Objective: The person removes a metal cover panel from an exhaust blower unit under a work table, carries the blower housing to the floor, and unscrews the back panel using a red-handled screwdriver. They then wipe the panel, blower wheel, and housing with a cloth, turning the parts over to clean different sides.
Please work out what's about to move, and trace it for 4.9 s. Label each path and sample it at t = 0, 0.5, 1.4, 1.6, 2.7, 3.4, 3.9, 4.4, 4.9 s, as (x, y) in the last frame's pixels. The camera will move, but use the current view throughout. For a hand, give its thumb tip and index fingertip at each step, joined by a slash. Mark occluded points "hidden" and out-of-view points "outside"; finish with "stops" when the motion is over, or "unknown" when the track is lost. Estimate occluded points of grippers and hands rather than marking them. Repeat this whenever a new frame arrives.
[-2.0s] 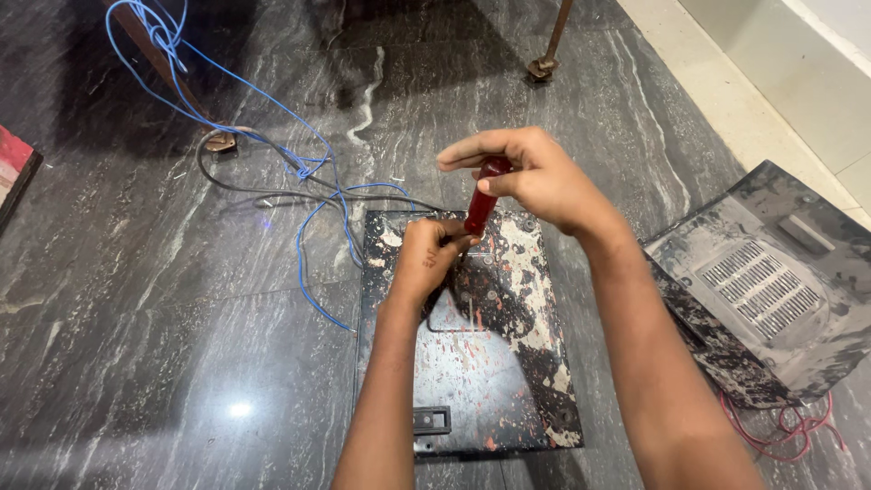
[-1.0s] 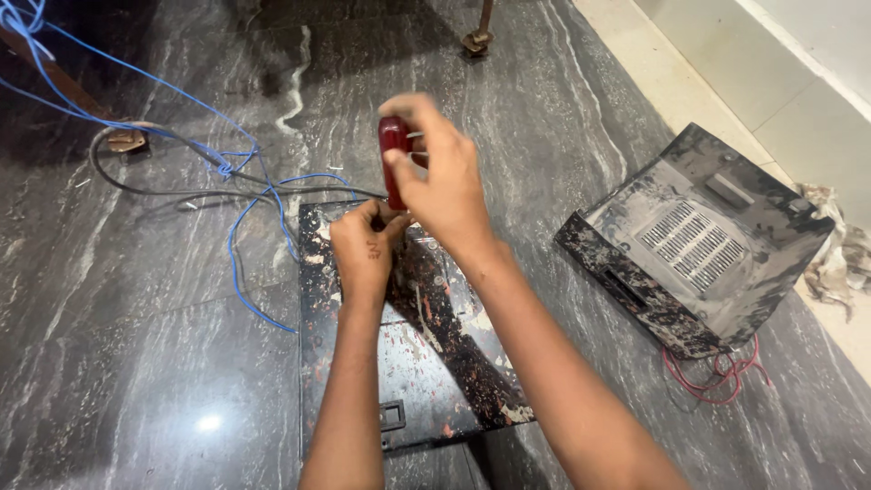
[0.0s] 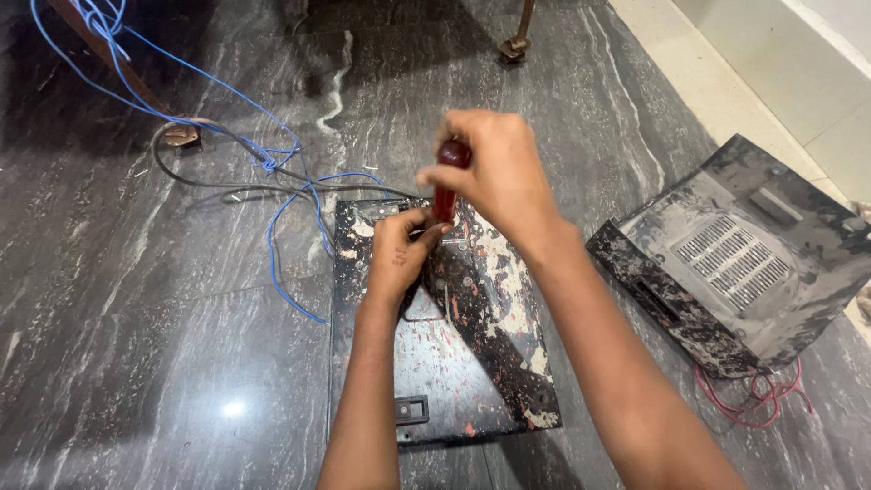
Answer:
right hand: (428, 174)/(440, 157) (437, 169)/(463, 146) (435, 170)/(443, 142) (432, 175)/(427, 124) (433, 175)/(439, 149) (426, 172)/(431, 141) (441, 173)/(463, 147) (425, 172)/(415, 134) (438, 160)/(455, 148)

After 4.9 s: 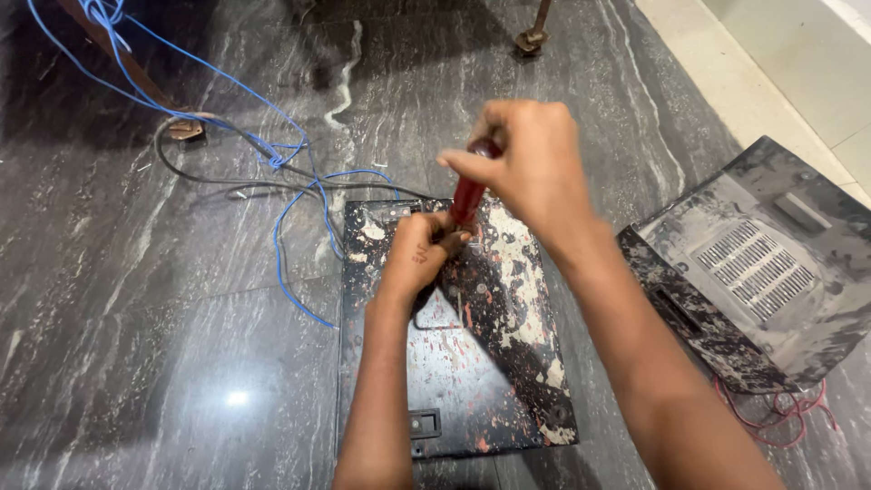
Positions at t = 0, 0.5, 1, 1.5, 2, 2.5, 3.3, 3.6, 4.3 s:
red-handled screwdriver: (468, 199) (466, 189) (456, 194) (461, 191) (485, 183) (499, 189) (510, 194) (493, 192) (481, 195)
left hand: (464, 237)/(466, 230) (456, 230)/(455, 216) (457, 232)/(455, 219) (456, 235)/(459, 221) (473, 228)/(481, 215) (488, 227)/(492, 221) (475, 241)/(495, 228) (483, 238)/(491, 229) (476, 242)/(490, 233)
right hand: (454, 160)/(472, 147) (446, 161)/(459, 140) (435, 164)/(436, 129) (450, 165)/(475, 136) (474, 157)/(509, 134) (488, 161)/(523, 140) (503, 176)/(497, 146) (476, 168)/(499, 142) (470, 178)/(479, 142)

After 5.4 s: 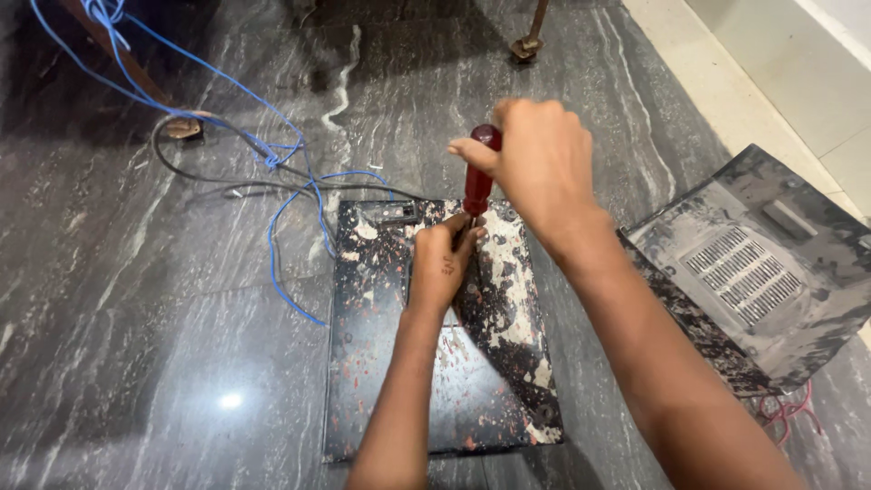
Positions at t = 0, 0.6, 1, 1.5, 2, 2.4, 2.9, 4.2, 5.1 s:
red-handled screwdriver: (478, 188) (496, 188) (483, 194) (482, 184) (491, 216) (495, 219) (492, 223) (485, 218) (490, 231)
left hand: (481, 229)/(481, 220) (475, 236)/(489, 225) (483, 229)/(484, 222) (473, 233)/(480, 226) (479, 268)/(487, 261) (479, 274)/(488, 267) (474, 277)/(490, 269) (480, 273)/(489, 262) (482, 276)/(489, 268)
right hand: (470, 156)/(505, 143) (491, 148)/(484, 119) (470, 152)/(470, 126) (469, 152)/(509, 139) (479, 183)/(519, 173) (479, 188)/(519, 177) (478, 193)/(516, 182) (470, 187)/(499, 162) (475, 201)/(481, 176)

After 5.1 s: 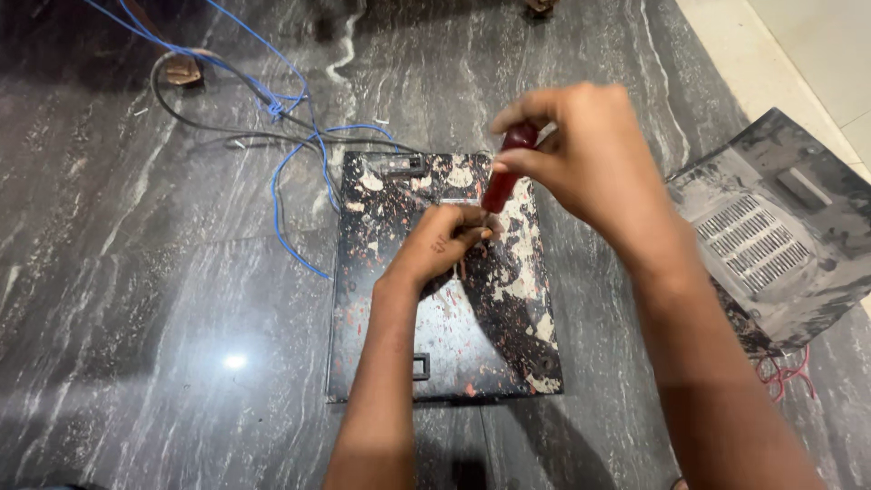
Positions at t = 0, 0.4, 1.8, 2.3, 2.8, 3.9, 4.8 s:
red-handled screwdriver: (499, 186) (496, 172) (507, 159) (499, 170) (489, 166) (511, 137) (464, 148)
left hand: (488, 236)/(495, 229) (492, 233)/(503, 229) (504, 215)/(502, 207) (493, 233)/(495, 226) (489, 227)/(488, 215) (535, 174)/(520, 156) (513, 177)/(495, 162)
right hand: (487, 150)/(494, 124) (498, 129)/(485, 98) (503, 128)/(514, 107) (491, 137)/(488, 113) (488, 140)/(484, 103) (480, 107)/(477, 66) (434, 111)/(471, 84)

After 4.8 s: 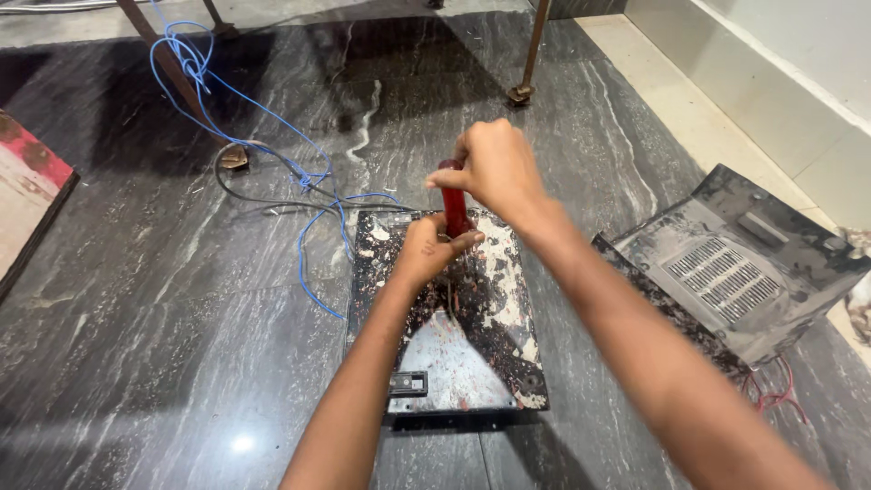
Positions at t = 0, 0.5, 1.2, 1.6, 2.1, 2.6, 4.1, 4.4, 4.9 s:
red-handled screwdriver: (455, 210) (477, 211) (466, 202) (456, 216) stops
left hand: (497, 231)/(483, 221) (501, 239)/(490, 220) (479, 232)/(471, 219) (470, 245)/(464, 227) (470, 244)/(463, 224) (471, 245)/(464, 224) (473, 240)/(465, 232) (471, 236)/(473, 230) (470, 238)/(475, 236)
right hand: (429, 182)/(457, 161) (451, 181)/(480, 164) (451, 165)/(476, 151) (437, 188)/(461, 170) (433, 191)/(457, 172) (434, 191)/(457, 172) (438, 190)/(454, 172) (454, 191)/(449, 172) (446, 190)/(452, 172)

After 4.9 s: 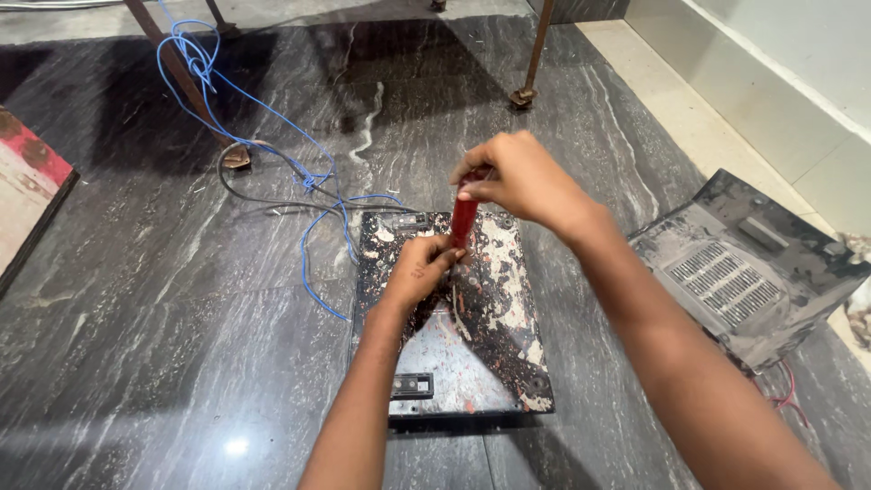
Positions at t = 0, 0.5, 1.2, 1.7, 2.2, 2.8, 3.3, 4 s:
red-handled screwdriver: (463, 220) (453, 220) (454, 221) (461, 228) (571, 194) (564, 261) (572, 289) (556, 271)
left hand: (474, 241)/(479, 239) (470, 240)/(473, 237) (472, 242)/(475, 239) (477, 247)/(477, 246) (382, 223)/(364, 208) (358, 251)/(353, 290) (340, 264)/(347, 292) (333, 254)/(315, 276)
right hand: (452, 193)/(457, 175) (441, 194)/(462, 181) (437, 200)/(454, 178) (447, 209)/(458, 188) (574, 177)/(585, 164) (565, 236)/(578, 222) (581, 293)/(596, 267) (584, 239)/(602, 233)

